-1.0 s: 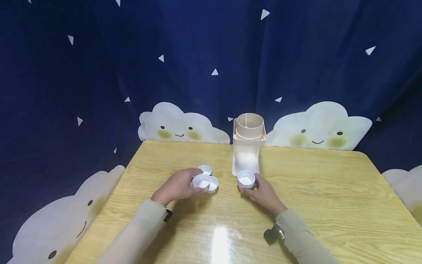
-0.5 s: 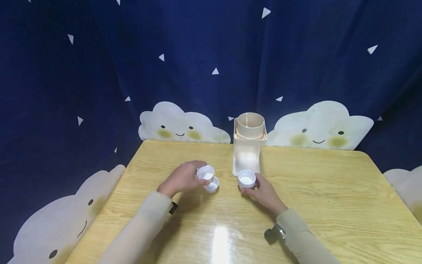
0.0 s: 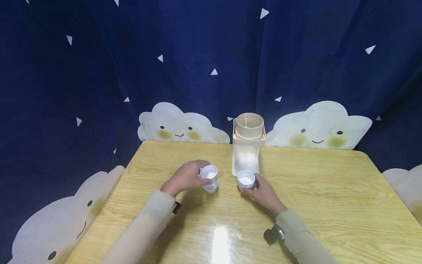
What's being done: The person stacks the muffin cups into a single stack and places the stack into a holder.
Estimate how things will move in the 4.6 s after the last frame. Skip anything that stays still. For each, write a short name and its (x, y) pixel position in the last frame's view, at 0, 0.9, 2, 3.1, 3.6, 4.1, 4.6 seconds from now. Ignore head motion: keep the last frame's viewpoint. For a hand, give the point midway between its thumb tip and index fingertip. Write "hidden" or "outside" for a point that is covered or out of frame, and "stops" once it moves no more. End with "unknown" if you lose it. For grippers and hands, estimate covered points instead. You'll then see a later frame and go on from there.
white muffin cup: (209, 174) (224, 171) (246, 174) (247, 177) hidden hidden hidden
left hand: (213, 177) (229, 172) (250, 174) (247, 173) (238, 171) (222, 172) (214, 171)

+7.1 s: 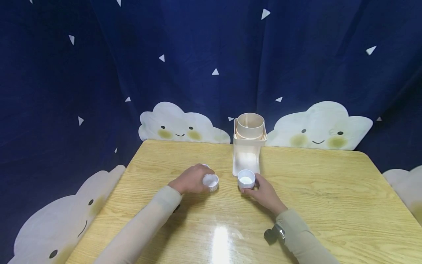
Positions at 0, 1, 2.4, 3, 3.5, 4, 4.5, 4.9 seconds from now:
white muffin cup: (211, 183) (225, 172) (248, 174) (248, 176) (248, 176) hidden hidden hidden
left hand: (213, 182) (227, 171) (251, 175) (249, 176) (250, 174) (245, 173) (238, 173) (224, 173)

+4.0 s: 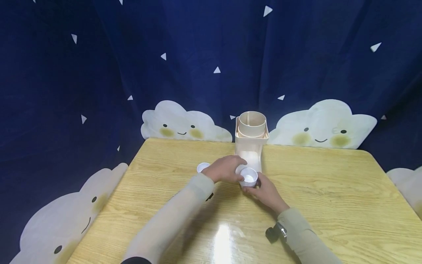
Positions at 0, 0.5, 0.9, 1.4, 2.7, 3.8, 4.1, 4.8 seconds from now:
left hand: (246, 171) (240, 171) (226, 172) (211, 173) (203, 174) (207, 173) stops

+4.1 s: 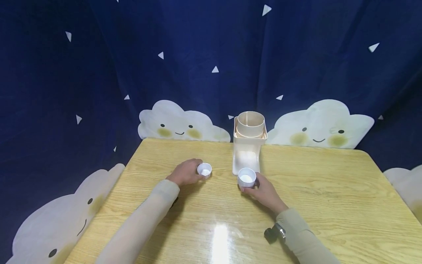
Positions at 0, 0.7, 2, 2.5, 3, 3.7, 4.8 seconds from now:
white muffin cup: (204, 171) (206, 170) (210, 166) (218, 166) (224, 167) (238, 166) (255, 172)
left hand: (205, 175) (208, 174) (214, 167) (221, 168) (227, 169) (240, 169) (255, 176)

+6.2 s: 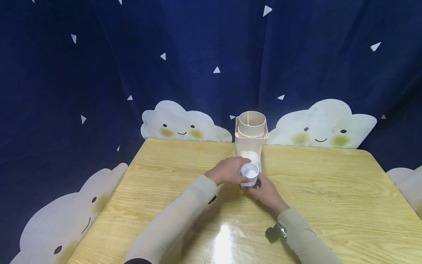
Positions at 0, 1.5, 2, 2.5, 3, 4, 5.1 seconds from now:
stack of white muffin cups: (249, 180) (249, 179) (251, 179) (256, 180) (261, 180) (264, 178) (278, 143)
left hand: (251, 176) (240, 164) (237, 164) (247, 172) (246, 175) stops
right hand: (247, 182) (248, 183) (250, 183) (255, 182) (260, 182) (264, 180) (277, 148)

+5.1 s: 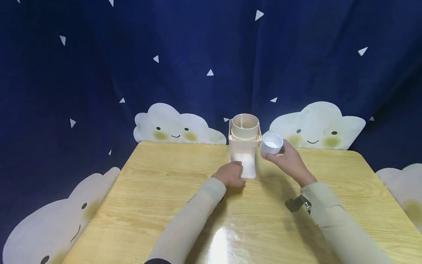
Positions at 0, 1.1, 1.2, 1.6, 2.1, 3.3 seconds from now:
stack of white muffin cups: (272, 144) (287, 117) (286, 115) (275, 103) (249, 102) (247, 107)
right hand: (271, 149) (285, 118) (284, 116) (278, 98) (251, 105) (248, 102)

